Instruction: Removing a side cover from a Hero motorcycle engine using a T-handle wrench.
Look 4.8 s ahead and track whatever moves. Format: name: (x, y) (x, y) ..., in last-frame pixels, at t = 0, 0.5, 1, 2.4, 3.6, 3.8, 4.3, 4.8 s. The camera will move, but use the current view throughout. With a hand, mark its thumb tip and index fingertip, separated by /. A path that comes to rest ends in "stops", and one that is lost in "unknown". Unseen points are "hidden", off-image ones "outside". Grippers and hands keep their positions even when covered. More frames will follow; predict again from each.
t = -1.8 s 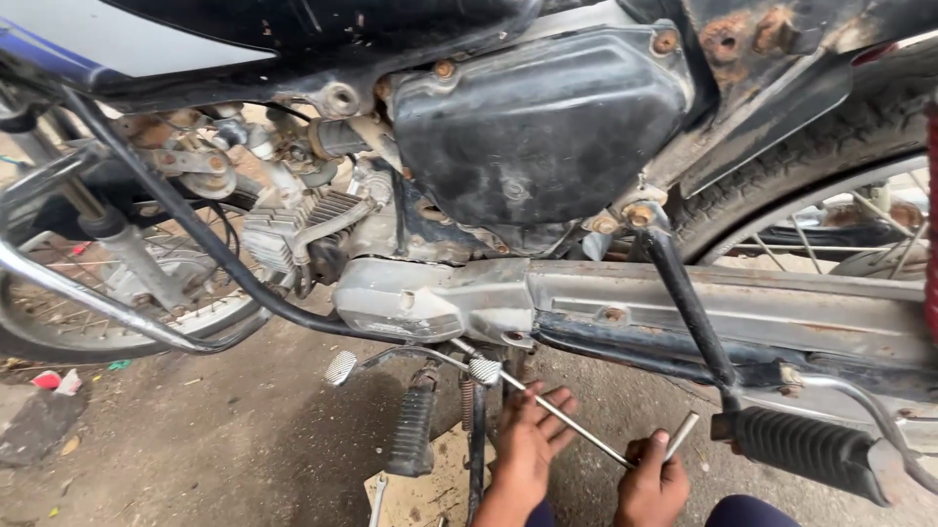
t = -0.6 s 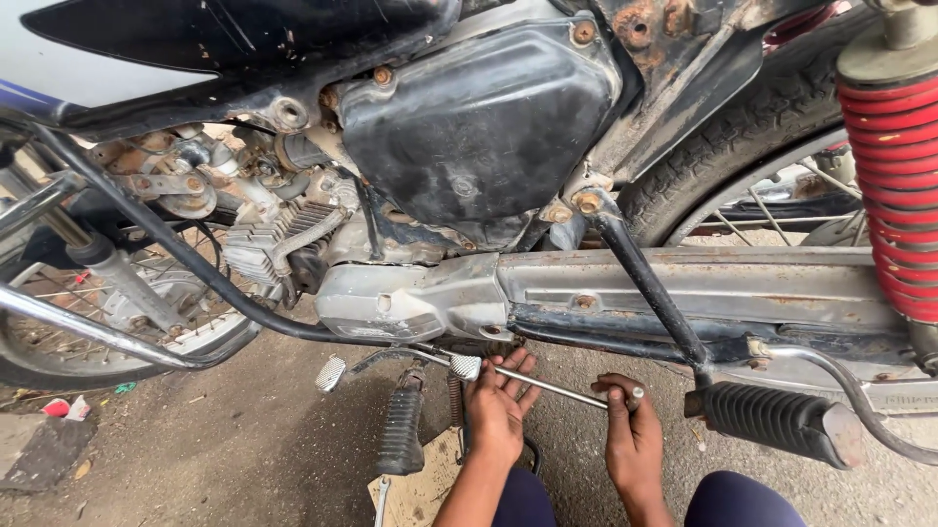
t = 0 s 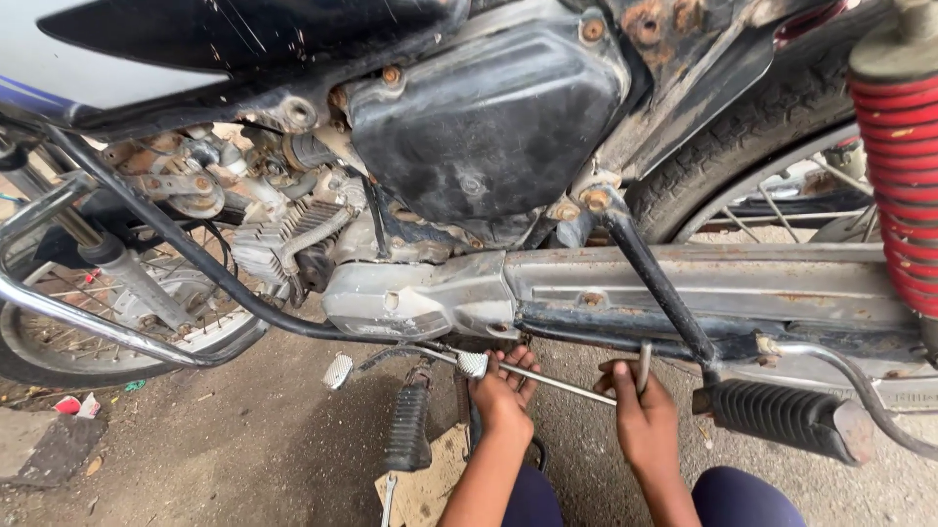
steel T-handle wrench: (560, 385) (566, 379) (578, 366) (539, 389) (537, 383) (542, 380) (556, 379) (556, 379)
left hand: (487, 355)/(499, 359) (494, 352)/(504, 355) (511, 343)/(524, 347) (530, 380)/(542, 384) (483, 355)/(502, 363) (483, 358)/(501, 362) (488, 351)/(496, 360) (506, 356)/(507, 365)
right hand: (623, 364)/(607, 368) (634, 364)/(614, 376) (640, 370)/(645, 354) (594, 403)/(610, 378) (608, 428)/(598, 427) (612, 422)/(601, 427) (629, 381)/(624, 366) (603, 393)/(602, 377)

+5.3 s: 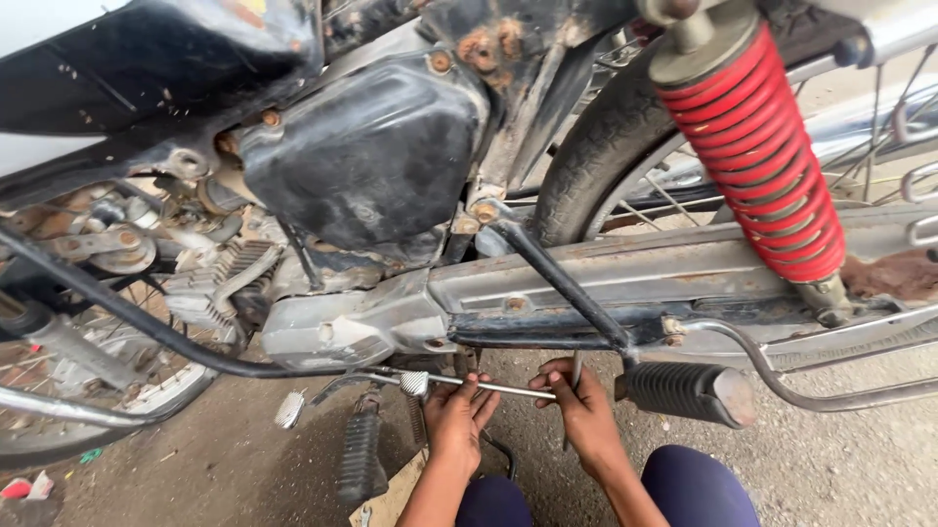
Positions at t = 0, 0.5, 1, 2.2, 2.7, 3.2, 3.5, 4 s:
right hand: (556, 374)/(545, 369) (558, 393)/(546, 396) (597, 431)/(616, 422) (551, 422)/(546, 390) (551, 420)/(551, 396) (555, 424)/(556, 403) (555, 410)/(554, 408) (585, 413)/(595, 395)

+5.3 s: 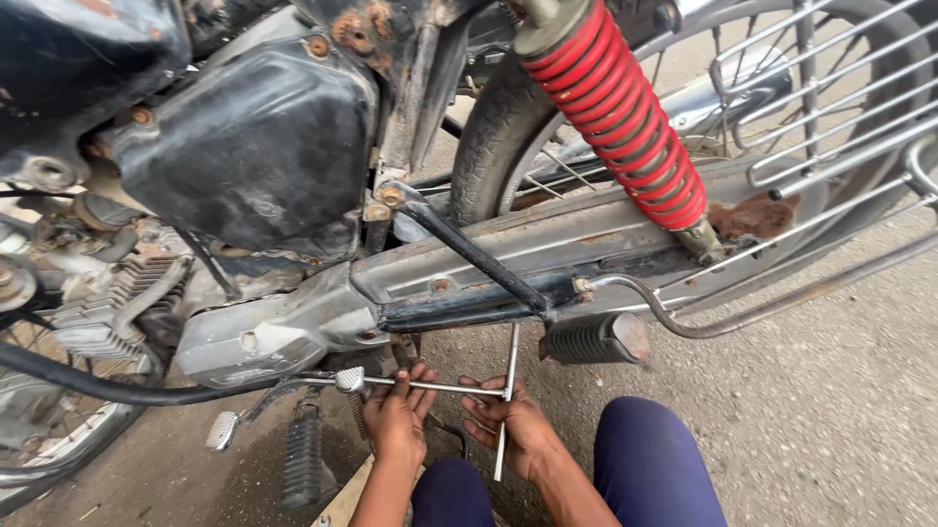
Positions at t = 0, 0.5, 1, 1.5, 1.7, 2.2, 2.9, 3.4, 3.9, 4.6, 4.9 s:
left hand: (403, 372)/(405, 371) (412, 365)/(416, 363) (436, 366)/(438, 365) (433, 364)/(432, 362) (430, 368)/(429, 366) (420, 365)/(421, 362) (428, 370)/(427, 367) (414, 374)/(412, 369) (419, 371)/(417, 367) (418, 373)/(420, 372) (423, 374)/(426, 374)
right hand: (481, 409)/(489, 388) (490, 396)/(496, 380) (493, 387)/(515, 345) (514, 348)/(495, 343) (507, 350)/(530, 340) (489, 402)/(510, 324) (515, 350)/(482, 351) (477, 382)/(472, 386) (484, 382)/(478, 368) (478, 396)/(461, 383) (493, 394)/(477, 394)

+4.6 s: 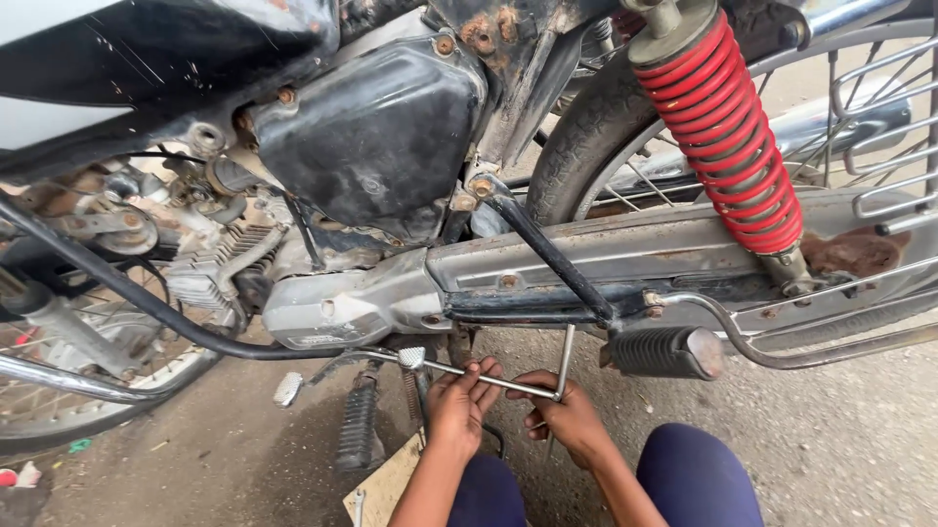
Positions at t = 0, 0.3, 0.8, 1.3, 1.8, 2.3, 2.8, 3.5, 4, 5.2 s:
right hand: (532, 397)/(516, 382) (549, 398)/(533, 396) (565, 375)/(529, 396) (536, 432)/(536, 392) (535, 433)/(532, 405) (558, 403)/(600, 346) (540, 388)/(529, 386) (541, 405)/(534, 386) (552, 407)/(599, 371) (546, 414)/(558, 401)

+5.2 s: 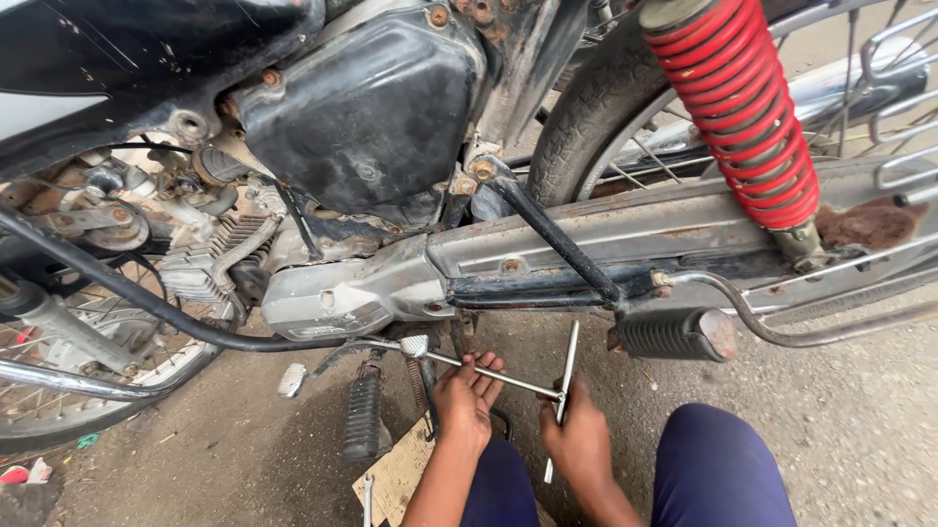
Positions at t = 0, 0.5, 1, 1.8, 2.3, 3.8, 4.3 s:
left hand: (470, 359)/(478, 358) (469, 358)/(479, 356) (466, 356)/(474, 356) (467, 349)/(479, 345) (454, 352)/(468, 346) (487, 358)/(485, 354) (492, 353)/(492, 347)
right hand: (547, 408)/(558, 393) (604, 367)/(555, 376) (577, 370)/(567, 436) (551, 400)/(544, 373) (580, 367)/(531, 435) (578, 385)/(526, 433) (559, 417)/(564, 373)

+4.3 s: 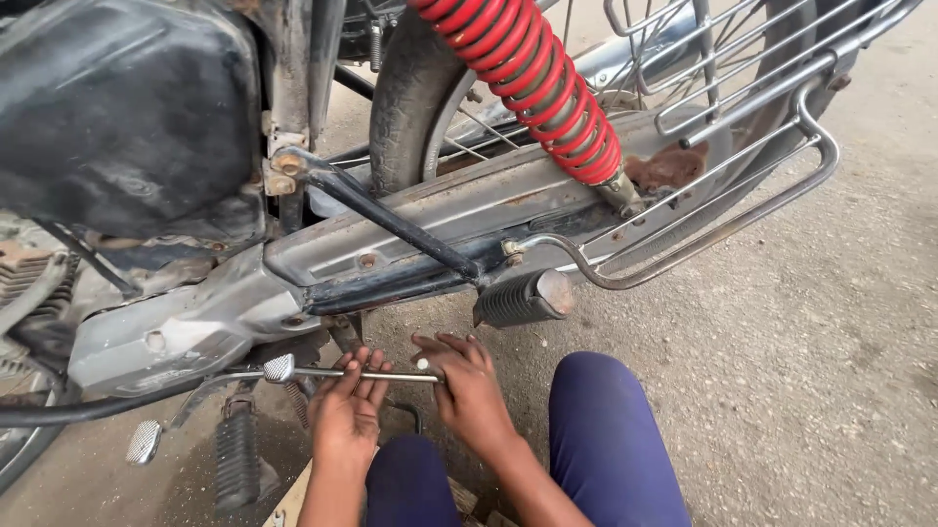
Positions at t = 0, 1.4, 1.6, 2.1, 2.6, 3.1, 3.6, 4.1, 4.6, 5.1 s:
steel T-handle wrench: (369, 375) (355, 381) (358, 378) (363, 378) (356, 384) (355, 377) (348, 375) (352, 386) (346, 370) (348, 381)
left hand: (352, 368)/(351, 362) (339, 372)/(338, 366) (329, 368)/(326, 361) (337, 361)/(342, 355) (326, 372)/(337, 364) (321, 364)/(335, 355) (317, 363)/(332, 353) (313, 361)/(330, 350) (310, 362)/(326, 347) (302, 365)/(321, 353)
right hand: (430, 409)/(426, 365) (426, 388)/(423, 329) (439, 376)/(457, 400) (426, 395)/(396, 358) (439, 378)/(436, 375) (416, 378)/(409, 344) (411, 363)/(362, 398) (419, 392)/(393, 361) (437, 355)/(389, 374) (428, 386)/(450, 333)

